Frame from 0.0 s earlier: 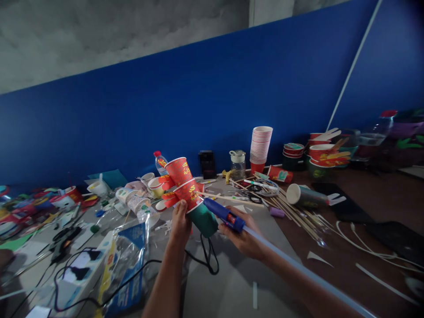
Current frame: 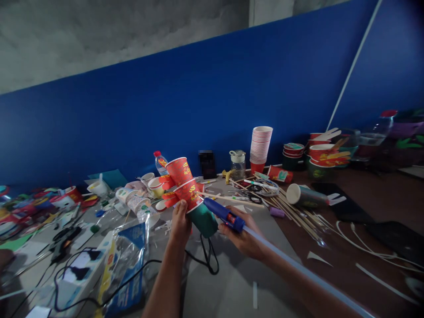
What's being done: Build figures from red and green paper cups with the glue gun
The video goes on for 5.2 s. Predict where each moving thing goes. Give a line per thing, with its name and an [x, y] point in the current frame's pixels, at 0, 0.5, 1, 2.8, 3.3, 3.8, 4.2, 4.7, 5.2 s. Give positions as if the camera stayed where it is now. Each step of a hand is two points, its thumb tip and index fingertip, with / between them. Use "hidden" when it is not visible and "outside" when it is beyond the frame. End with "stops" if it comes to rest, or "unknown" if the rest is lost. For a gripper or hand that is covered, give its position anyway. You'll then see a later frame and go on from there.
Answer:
red and green paper cup figure with sticks: [190, 195] [191, 197] [192, 198] [194, 203] [192, 197] [182, 194] [178, 195] [181, 195] [183, 195]
blue hot glue gun: [224, 215] [222, 216] [222, 216] [228, 216] [225, 223] [239, 214] [252, 211] [274, 234] [262, 231]
left hand: [184, 198]/[190, 197] [183, 198]/[192, 195] [184, 198]/[194, 198] [183, 202]/[196, 202] [184, 201]/[193, 198] [180, 198]/[183, 192] [179, 197]/[176, 189] [182, 198]/[178, 189] [185, 198]/[181, 189]
right hand: [220, 224]/[223, 223] [220, 224]/[219, 221] [220, 225]/[218, 223] [224, 229]/[222, 227] [220, 232]/[220, 230] [229, 224]/[224, 220] [247, 217]/[240, 215] [271, 239]/[275, 243] [259, 220]/[259, 230]

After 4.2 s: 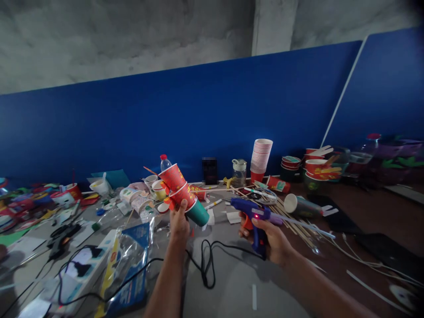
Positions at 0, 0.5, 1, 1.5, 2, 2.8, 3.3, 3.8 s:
red and green paper cup figure with sticks: [184, 196] [187, 196] [189, 197] [190, 198] [200, 199] [222, 180] [234, 175] [239, 171]
blue hot glue gun: [254, 215] [273, 239] [261, 235] stops
left hand: [186, 198]/[181, 191] [189, 199]/[184, 190] [191, 199]/[187, 191] [193, 200]/[189, 192] [200, 203]/[199, 195] [192, 201]/[190, 193] [203, 205]/[205, 201] [210, 208]/[210, 209]
right hand: [250, 220]/[242, 217] [270, 243]/[273, 247] [258, 225]/[258, 234] [262, 227]/[256, 246] [253, 207]/[247, 200] unknown

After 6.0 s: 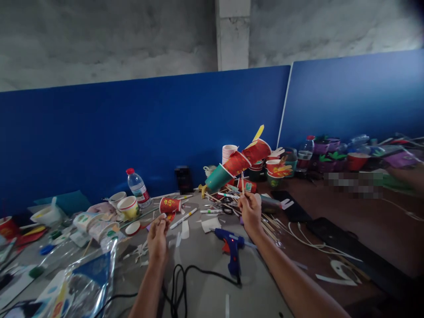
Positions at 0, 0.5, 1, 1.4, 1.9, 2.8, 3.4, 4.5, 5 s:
red and green paper cup figure with sticks: [237, 164] [238, 161] [240, 159] [254, 147] [267, 134] [272, 129] [275, 147] [257, 188] [254, 189]

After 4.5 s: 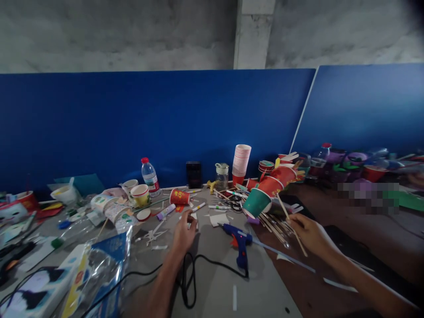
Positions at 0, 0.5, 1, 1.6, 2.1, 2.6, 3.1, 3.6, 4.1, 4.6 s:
red and green paper cup figure with sticks: [270, 188] [271, 188] [295, 193] [305, 192] stops
green paper cup: [275, 201] [275, 201] [275, 201] [275, 201] [275, 201] [275, 201] [275, 201] [265, 196] stops
right hand: [287, 220]/[286, 223] [286, 218]/[286, 225] [309, 228]/[308, 234] [314, 215]/[312, 220] [310, 210]/[312, 217] [282, 204]/[275, 197] [271, 200]/[262, 188] stops

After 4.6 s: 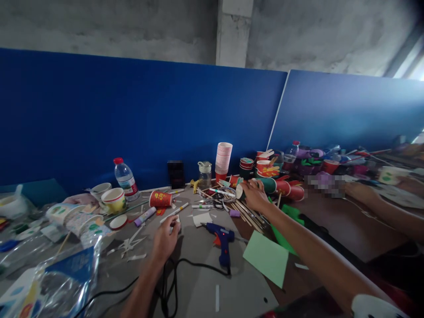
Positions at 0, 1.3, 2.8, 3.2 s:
green paper cup: [246, 192] [190, 216] [182, 215] [180, 213]
green paper sheets: [268, 252] [268, 252] [271, 236] [272, 208]
left hand: [177, 222]/[178, 217] [186, 225]/[177, 204] [183, 220]/[178, 207] [182, 219]/[174, 207]
right hand: [249, 198]/[240, 185] [193, 222]/[193, 194] [262, 218]/[266, 218] [272, 196]/[273, 197]

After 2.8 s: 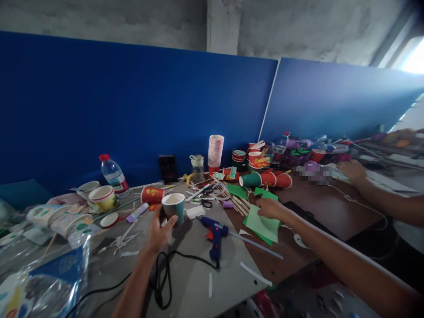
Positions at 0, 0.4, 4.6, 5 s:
green paper sheets: [262, 224] [263, 197] hidden [315, 194]
right hand: [254, 207]/[258, 207] [263, 186]/[264, 187] unknown

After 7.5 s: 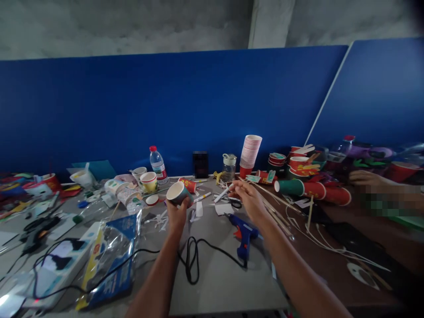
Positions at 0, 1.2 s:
left hand: [188, 197]/[177, 192] [180, 194]/[173, 193]
right hand: [235, 185]/[233, 183] [235, 196]/[231, 191]

